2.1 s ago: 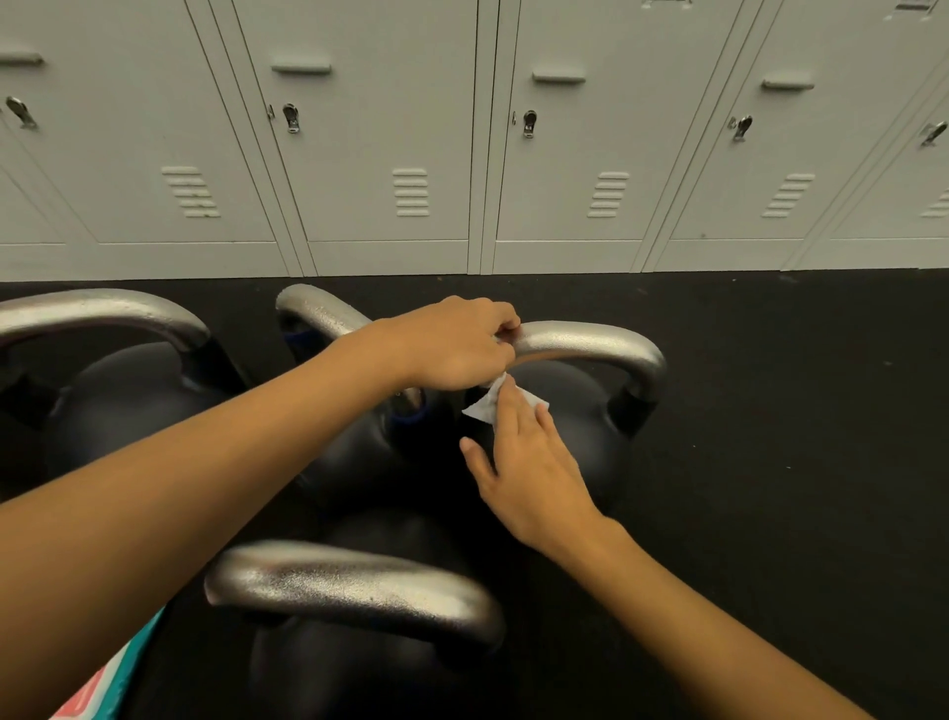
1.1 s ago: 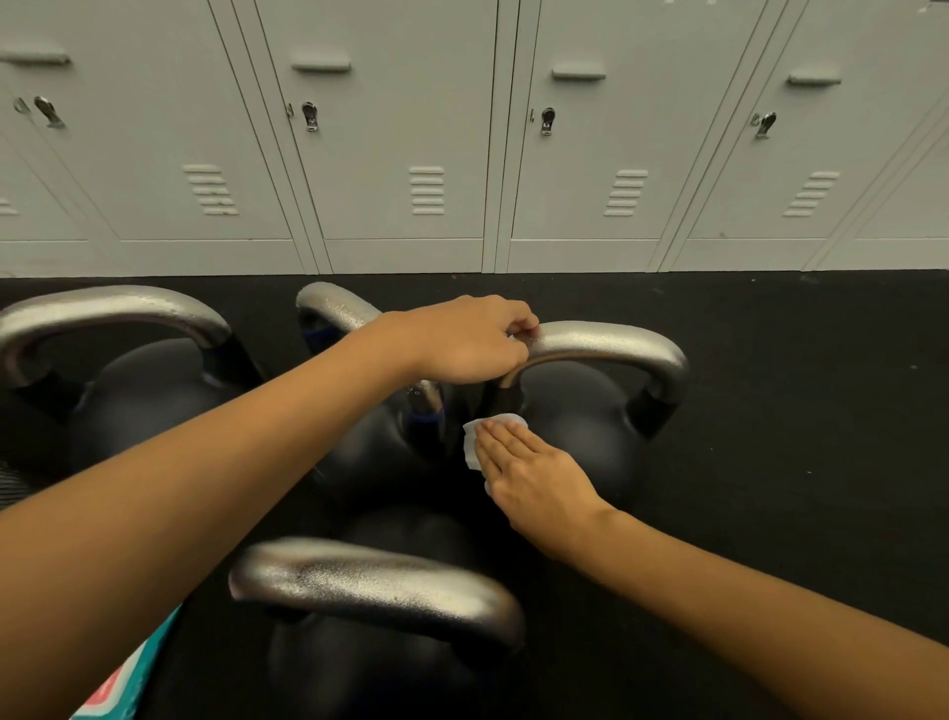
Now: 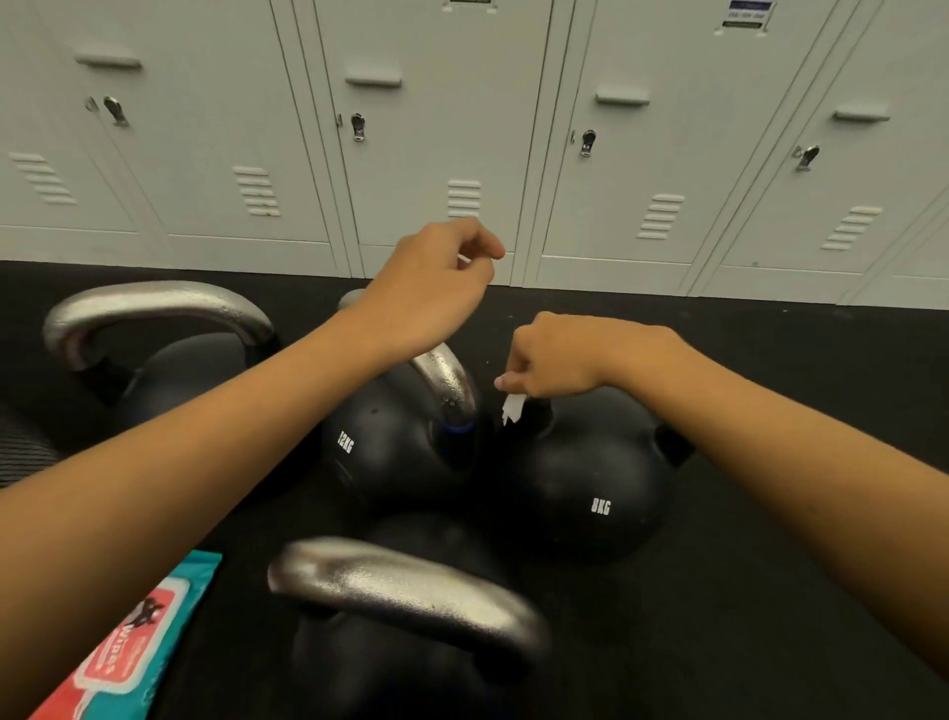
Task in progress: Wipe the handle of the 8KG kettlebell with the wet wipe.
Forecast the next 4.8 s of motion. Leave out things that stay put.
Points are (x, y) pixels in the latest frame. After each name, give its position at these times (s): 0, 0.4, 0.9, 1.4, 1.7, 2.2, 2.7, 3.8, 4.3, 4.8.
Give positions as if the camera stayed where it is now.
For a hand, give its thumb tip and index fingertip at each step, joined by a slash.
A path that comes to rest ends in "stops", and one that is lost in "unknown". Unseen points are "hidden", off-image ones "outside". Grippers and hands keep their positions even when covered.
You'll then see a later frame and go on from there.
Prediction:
white wet wipe: (513, 407) (513, 410) (577, 363) (609, 380) (606, 355) (618, 391) (629, 363) (612, 363) (618, 357) (619, 368)
left hand: (488, 251)/(512, 245) (504, 261)/(524, 268) (534, 319)/(556, 316) (534, 390)/(535, 361) (546, 388)/(543, 370) (549, 389)/(545, 365) (542, 384)/(545, 364) (552, 390)/(549, 364) stops
right hand: (498, 382)/(516, 397) (499, 390)/(518, 376) (602, 384)/(571, 357) (618, 329)/(630, 373) (632, 344)/(615, 357) (633, 319)/(627, 347) (644, 381)/(632, 343) (604, 374)/(609, 332) (634, 354)/(619, 339) (631, 376)/(620, 340)

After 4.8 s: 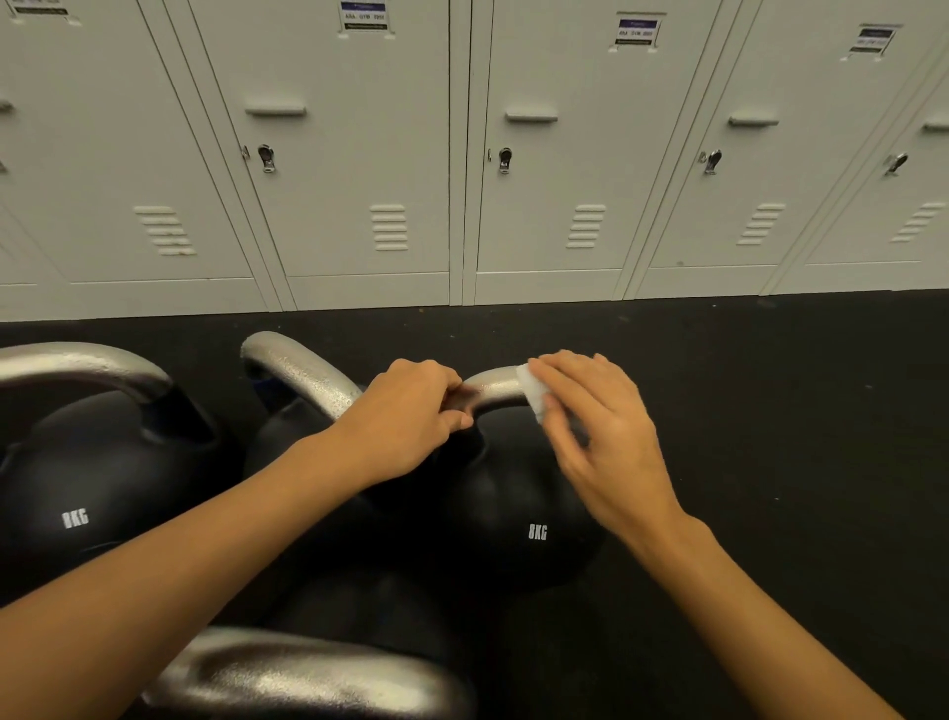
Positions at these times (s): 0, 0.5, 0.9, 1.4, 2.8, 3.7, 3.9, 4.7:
white wet wipe: (535, 389) (600, 382) (639, 423) (640, 431) (496, 417) stops
left hand: (473, 416)/(471, 389) (474, 419)/(470, 390) (475, 419)/(472, 389) (476, 418)/(470, 389) (497, 339)/(508, 374) (500, 352)/(500, 394) (496, 367)/(491, 379) (494, 348)/(506, 388)
right hand: (547, 397)/(534, 360) (616, 364)/(581, 370) (647, 412)/(630, 387) (639, 409)/(602, 404) (583, 352)/(569, 347) (581, 354)/(559, 369) (581, 355)/(560, 370) (595, 341)/(566, 367)

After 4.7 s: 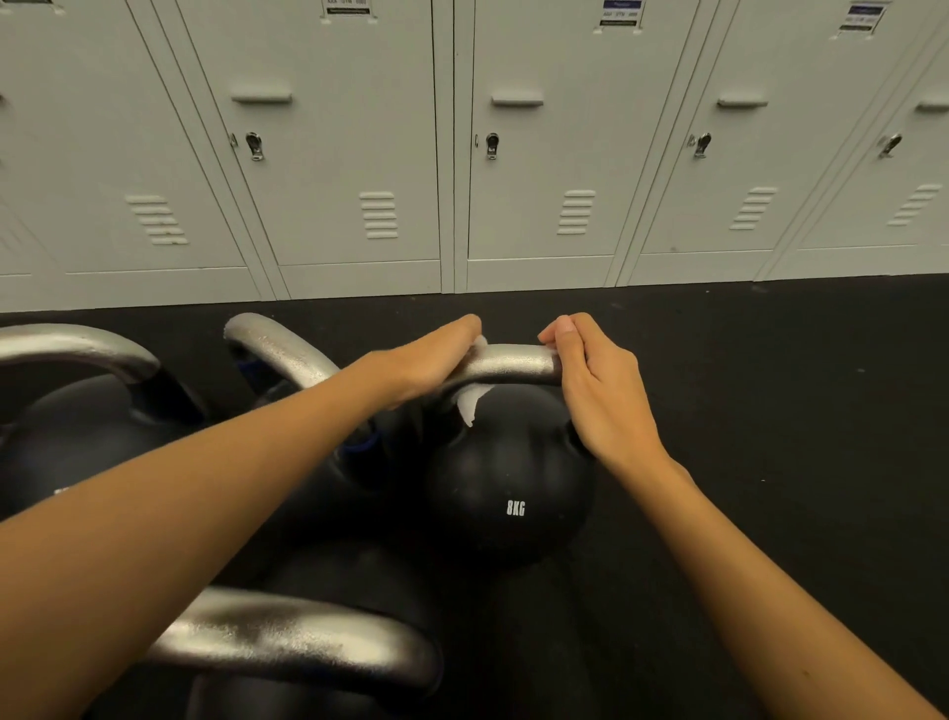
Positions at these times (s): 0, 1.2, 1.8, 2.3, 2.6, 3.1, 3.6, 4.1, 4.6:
white wet wipe: (470, 398) (474, 367) (486, 368) (622, 397) (599, 386) (563, 366) (590, 367) (573, 413) (576, 417)
left hand: (470, 327)/(482, 366) (477, 377)/(470, 342) (483, 393)/(488, 336) (576, 399)/(593, 377) (566, 416)/(570, 328) (486, 391)/(477, 324) (486, 380)/(462, 346) (475, 387)/(452, 349) (471, 395)/(450, 363)
right hand: (567, 318)/(540, 344) (582, 316)/(549, 340) (707, 340)/(662, 348) (671, 362)/(648, 336) (607, 401)/(614, 352) (576, 380)/(571, 338) (597, 382)/(591, 341) (597, 361)/(569, 390) (594, 346)/(558, 381)

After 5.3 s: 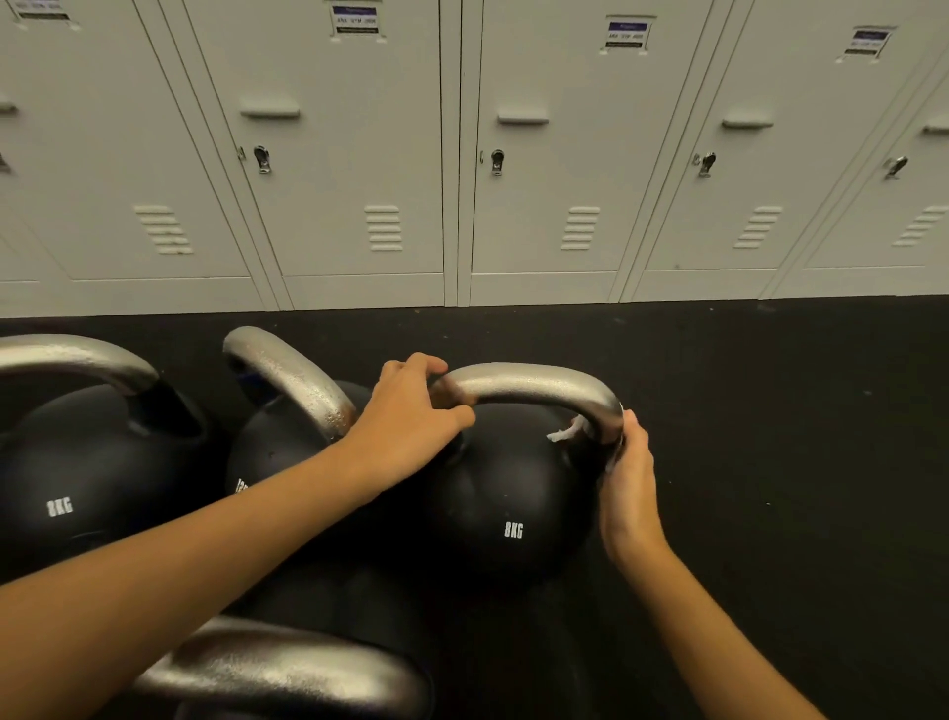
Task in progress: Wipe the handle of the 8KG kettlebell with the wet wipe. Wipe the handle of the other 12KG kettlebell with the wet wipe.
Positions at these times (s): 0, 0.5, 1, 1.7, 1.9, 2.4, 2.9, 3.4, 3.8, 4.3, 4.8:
white wet wipe: (572, 430) (573, 372) (454, 396) (452, 389) (438, 409) (458, 390) (501, 364) (582, 397) (559, 390) (579, 390) (424, 380)
left hand: (475, 407)/(451, 359) (418, 325)/(431, 291) (451, 333)/(465, 316) (449, 399)/(443, 389) (445, 419)/(431, 400) (471, 409)/(462, 364) (564, 436)/(587, 350) (568, 385)/(581, 362) (572, 395)/(565, 323) (415, 335)/(417, 291) (236, 353)/(254, 320)
right hand: (618, 412)/(575, 407) (590, 376)/(569, 351) (467, 379)/(441, 361) (616, 346)/(589, 334) (598, 364)/(571, 354) (592, 369)/(565, 363) (629, 364)/(605, 351) (661, 364)/(636, 353) (587, 379)/(578, 336) (587, 381)/(569, 360) (425, 376)/(411, 358)

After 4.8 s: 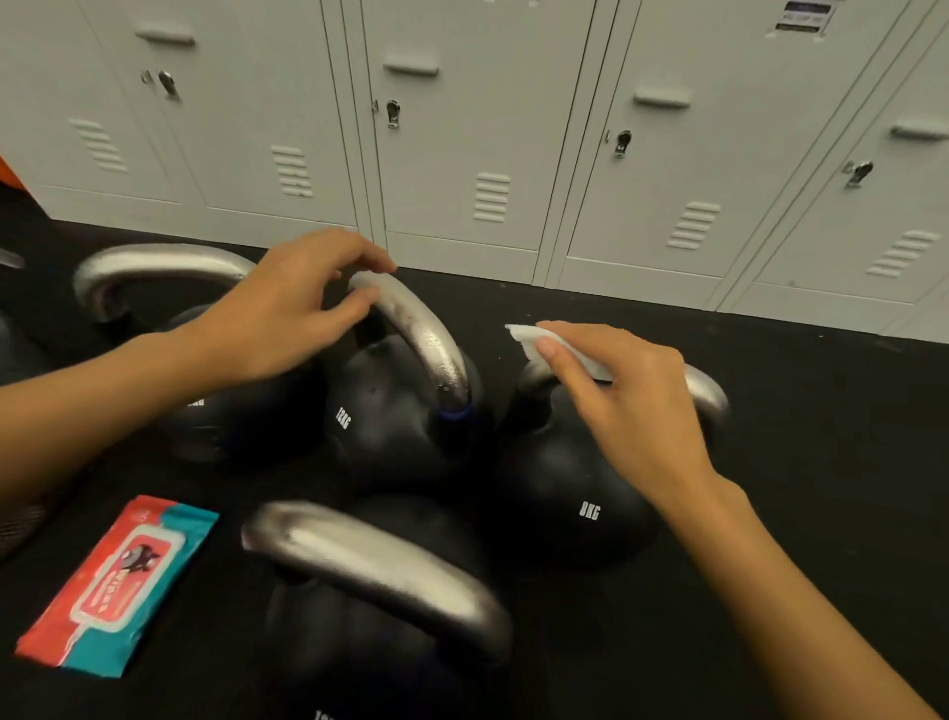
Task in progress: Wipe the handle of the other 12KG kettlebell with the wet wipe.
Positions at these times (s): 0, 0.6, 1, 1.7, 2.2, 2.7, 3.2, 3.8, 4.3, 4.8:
white wet wipe: (546, 346) (464, 419) (461, 408) (447, 393) (452, 396) (457, 362) (449, 363) (442, 368) (448, 378) (450, 386)
left hand: (377, 290)/(396, 262) (340, 338)/(343, 284) (342, 335)/(353, 282) (357, 327)/(355, 280) (365, 333)/(352, 277) (358, 337)/(350, 276) (355, 342)/(348, 277) (355, 342)/(350, 278) (356, 345)/(352, 280) (359, 349)/(351, 279)
right hand: (549, 342)/(534, 323) (475, 417)/(478, 387) (476, 408)/(475, 383) (460, 398)/(471, 363) (456, 404)/(473, 367) (462, 355)/(445, 392) (451, 361)/(442, 341) (452, 387)/(456, 350) (453, 394)/(461, 359) (441, 398)/(429, 375)

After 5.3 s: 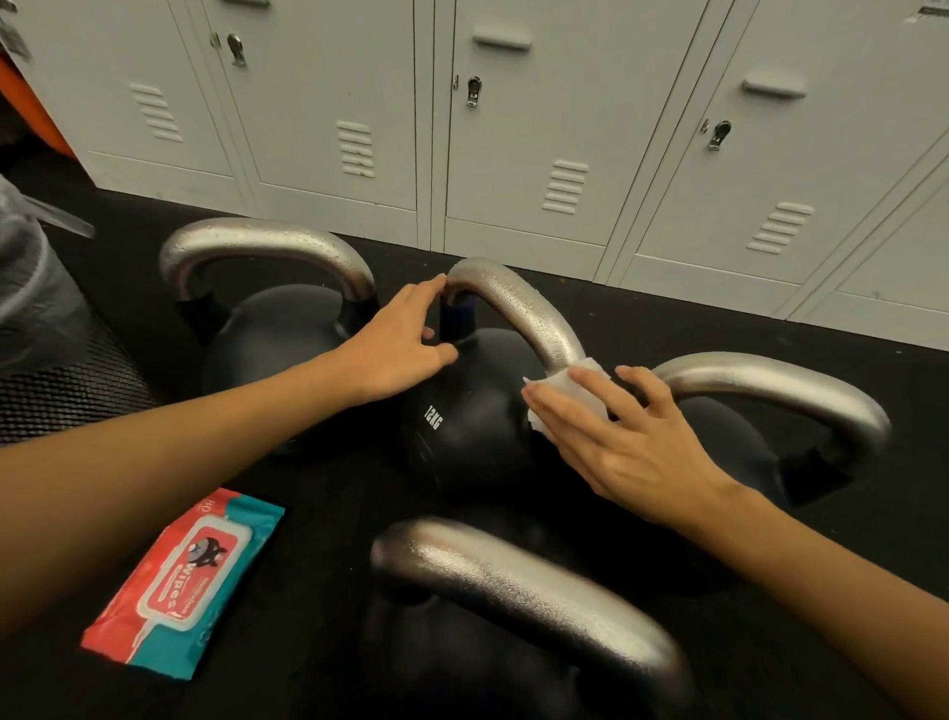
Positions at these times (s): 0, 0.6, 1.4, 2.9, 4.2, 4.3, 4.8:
white wet wipe: (564, 393) (534, 405) (527, 423) (584, 423) (562, 339) (558, 326) (548, 322)
right hand: (560, 420)/(539, 388) (568, 419)/(537, 390) (550, 401)/(563, 376) (598, 399)/(557, 408) (576, 341)/(564, 308) (576, 329)/(560, 300) (567, 307)/(542, 349)

